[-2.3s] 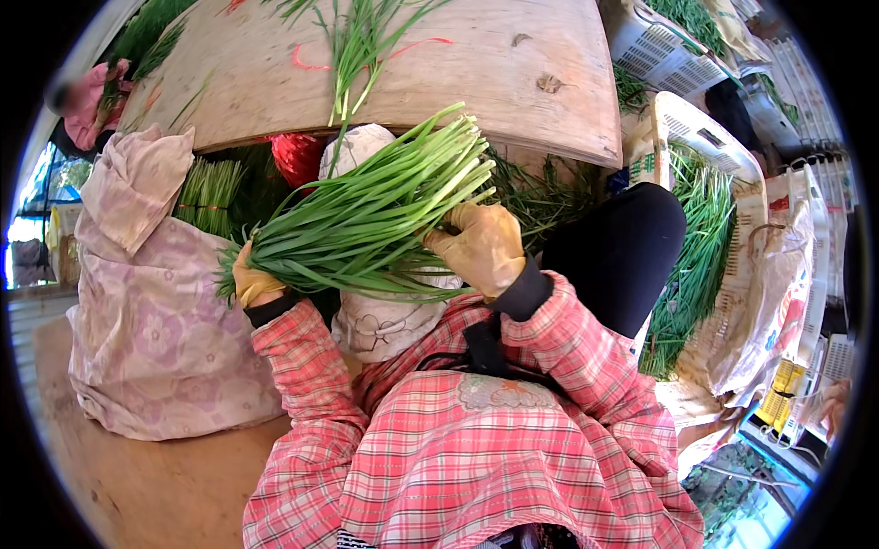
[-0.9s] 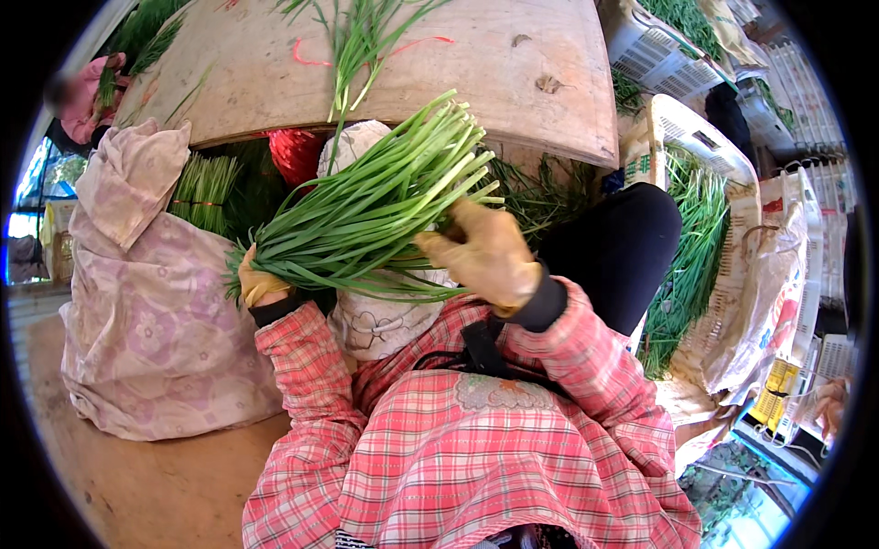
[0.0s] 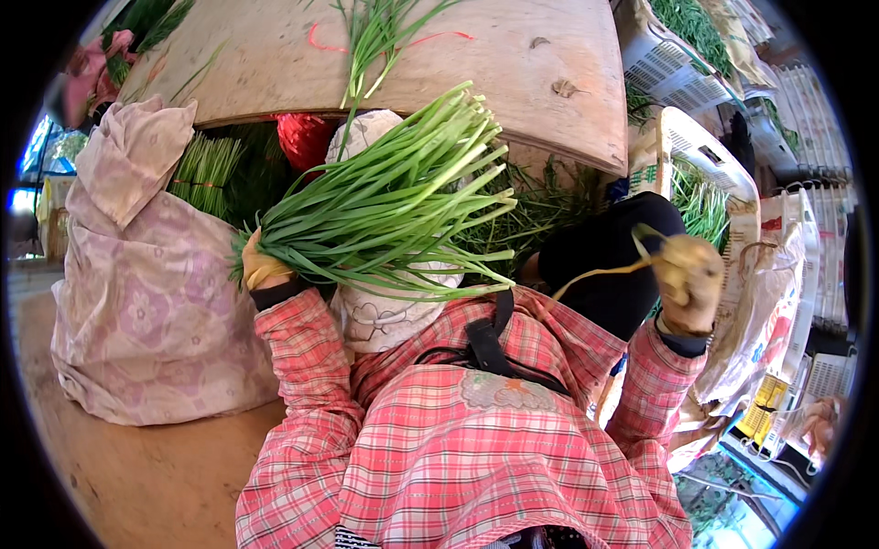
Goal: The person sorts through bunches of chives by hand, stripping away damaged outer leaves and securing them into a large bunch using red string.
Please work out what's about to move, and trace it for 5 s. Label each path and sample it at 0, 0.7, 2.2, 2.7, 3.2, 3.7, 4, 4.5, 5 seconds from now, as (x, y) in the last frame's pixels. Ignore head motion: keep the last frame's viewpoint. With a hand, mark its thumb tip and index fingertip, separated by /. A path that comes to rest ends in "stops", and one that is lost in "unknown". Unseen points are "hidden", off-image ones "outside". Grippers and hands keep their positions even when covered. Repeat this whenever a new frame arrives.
large bunch of green chives: (378, 206) (383, 196) (374, 187) hidden hidden hidden hidden hidden (376, 202)
single green chive leaf: hidden hidden hidden hidden hidden (497, 255) (634, 266) hidden hidden
right hand: (670, 263)/(654, 242) (455, 270)/(437, 264) (449, 196)/(443, 189) (478, 192)/(471, 188) (642, 183)/(628, 181) (500, 198)/(481, 203) (635, 205)/(619, 203) (505, 205)/(518, 213) (475, 243)/(482, 229)

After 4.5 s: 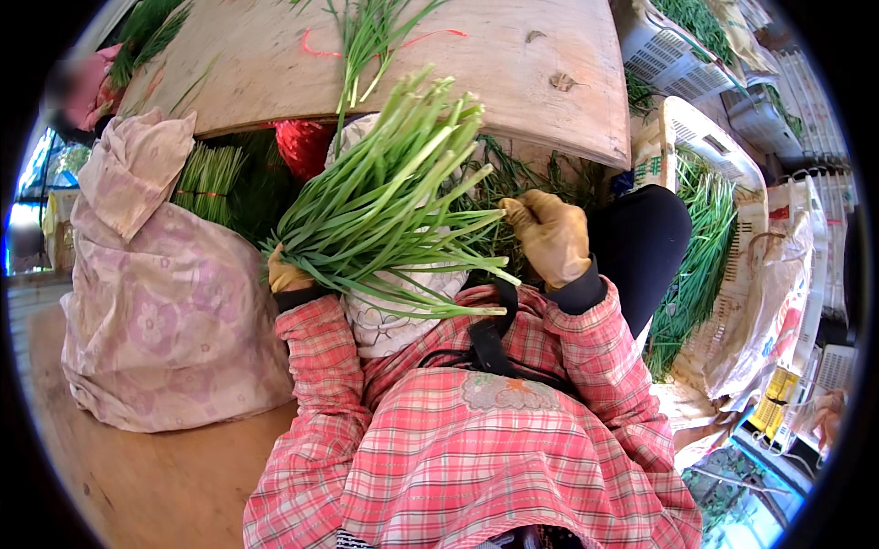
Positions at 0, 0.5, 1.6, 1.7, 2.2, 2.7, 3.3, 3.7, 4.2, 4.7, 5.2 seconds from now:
large bunch of green chives: hidden (378, 205) (371, 208) (372, 210) (375, 216) (367, 244) (366, 256) (356, 251) (345, 263) (348, 271) (325, 273)
right hand: (505, 204)/(518, 211) (472, 246)/(479, 231) (457, 216)/(455, 231) (489, 232)/(486, 246) (453, 156)/(475, 101) (508, 320)/(513, 295) (517, 286)/(521, 271) (460, 272)/(467, 256) (543, 251)/(539, 230) (507, 307)/(504, 294) (454, 286)/(467, 282)

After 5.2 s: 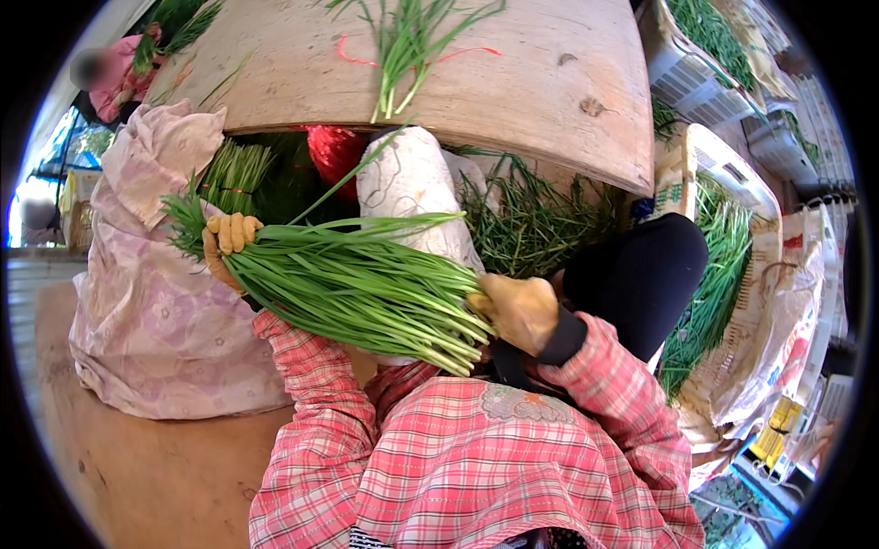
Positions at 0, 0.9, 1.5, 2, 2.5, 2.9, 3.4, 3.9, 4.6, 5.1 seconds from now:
large bunch of green chives: (350, 281) (440, 168) (634, 215) (541, 182) (634, 234) (557, 133) (573, 181) (568, 179) (557, 183) (547, 172)
left hand: (204, 231)/(214, 243) (483, 38)/outside (515, 78)/(511, 59) (520, 264)/(523, 253) (592, 329)/(568, 268) (549, 196)/(545, 178) (535, 262)/(535, 239) (513, 241)/(532, 245) (500, 256)/(544, 254) (495, 308)/(509, 275)
right hand: (475, 302)/(489, 299) (425, 345)/(414, 226) (655, 245)/(599, 175) (595, 225)/(557, 204) (590, 315)/(596, 282) (552, 185)/(547, 181) (591, 248)/(567, 230) (576, 261)/(566, 247) (582, 253)/(545, 263) (569, 224)/(561, 222)

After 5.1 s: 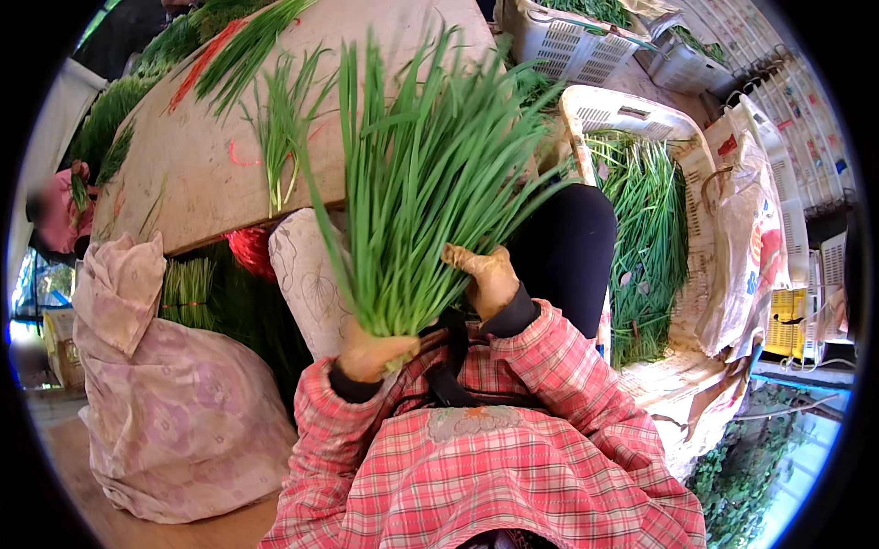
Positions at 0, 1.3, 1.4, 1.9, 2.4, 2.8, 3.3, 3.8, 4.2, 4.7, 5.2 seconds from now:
large bunch of green chives: (419, 206) (330, 248) (331, 246) (336, 250) (338, 249) (334, 252) (332, 259) (337, 266) (338, 258) stops
left hand: (414, 341)/(419, 309) (300, 386)/(309, 346) (301, 385)/(310, 346) (301, 391)/(309, 347) (308, 388)/(314, 347) (302, 390)/(310, 348) (299, 395)/(313, 356) stops
right hand: (454, 243)/(451, 243) (444, 242)/(442, 231) (440, 252)/(441, 246) (402, 284)/(408, 296) (530, 252)/(528, 232) (410, 245)/(403, 239) (392, 183)/(387, 178) (395, 204)/(391, 202) (474, 228)/(467, 223) (504, 176)/(506, 144) (486, 148)/(481, 147)

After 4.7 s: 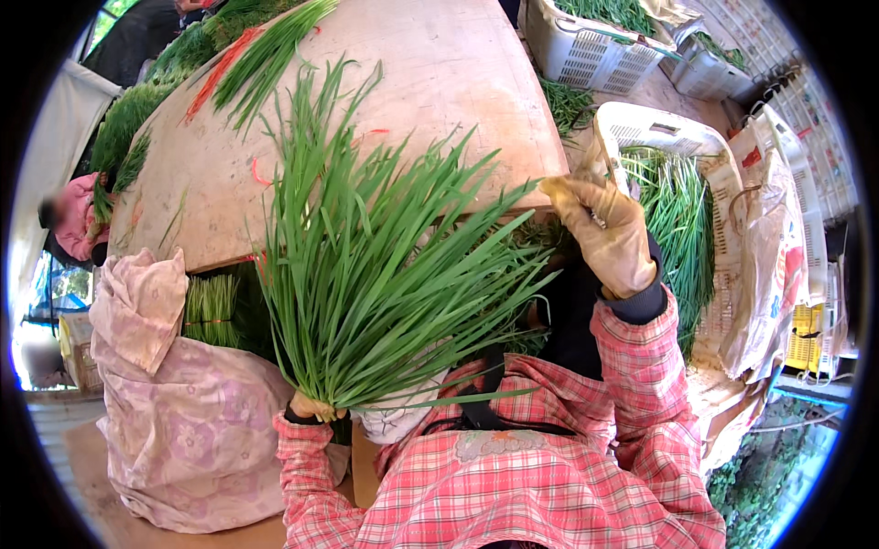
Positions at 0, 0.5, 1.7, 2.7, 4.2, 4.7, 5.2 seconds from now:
large bunch of green chives: (368, 272) (372, 276) (371, 288) (381, 293) (382, 306) (380, 303) (370, 295)
left hand: (328, 408)/(339, 381) (333, 410)/(344, 378) (342, 411)/(346, 377) (342, 415)/(339, 397) (345, 422)/(343, 393) (348, 420)/(342, 391) (330, 419)/(320, 388)
right hand: (553, 211)/(555, 175) (532, 176)/(527, 174) (412, 221)/(411, 224) (487, 193)/(477, 189) (393, 288)/(388, 275) (407, 281)/(408, 278) (560, 260)/(557, 245)

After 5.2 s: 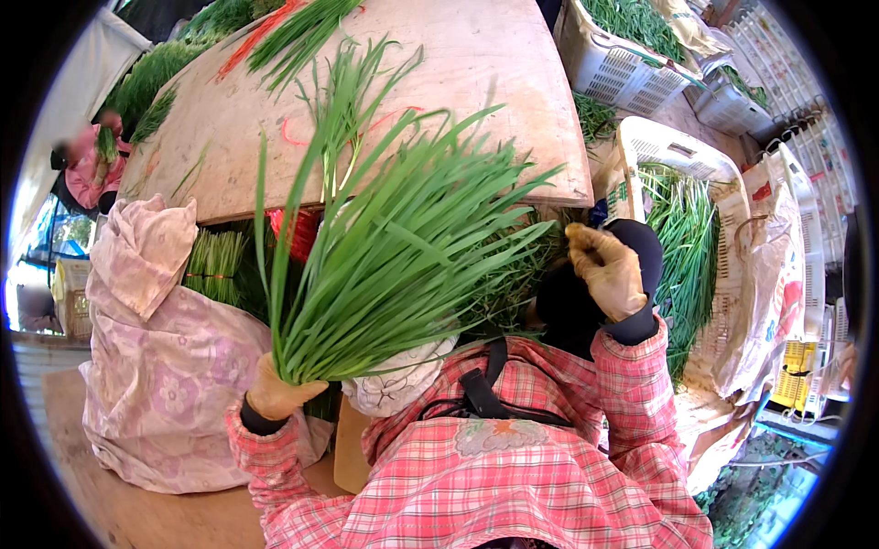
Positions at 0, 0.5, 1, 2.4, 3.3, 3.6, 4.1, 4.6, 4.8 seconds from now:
large bunch of green chives: (385, 261) (433, 223) (425, 250) (426, 251) (424, 247) (418, 247) (410, 246) (405, 250) (402, 249)
left hand: (325, 382)/(321, 348) (314, 299)/(319, 263) (318, 310)/(320, 290) (322, 310)/(319, 289) (315, 318)/(311, 302) (317, 318)/(313, 302) (319, 322)/(314, 301) stops
right hand: (574, 248)/(572, 235) (587, 206)/(580, 200) (590, 245)/(584, 235) (557, 278)/(554, 271) (539, 187)/(538, 179) (470, 203)/(474, 191) (481, 226)/(479, 223) (465, 186)/(467, 175) (448, 188)/(449, 193)

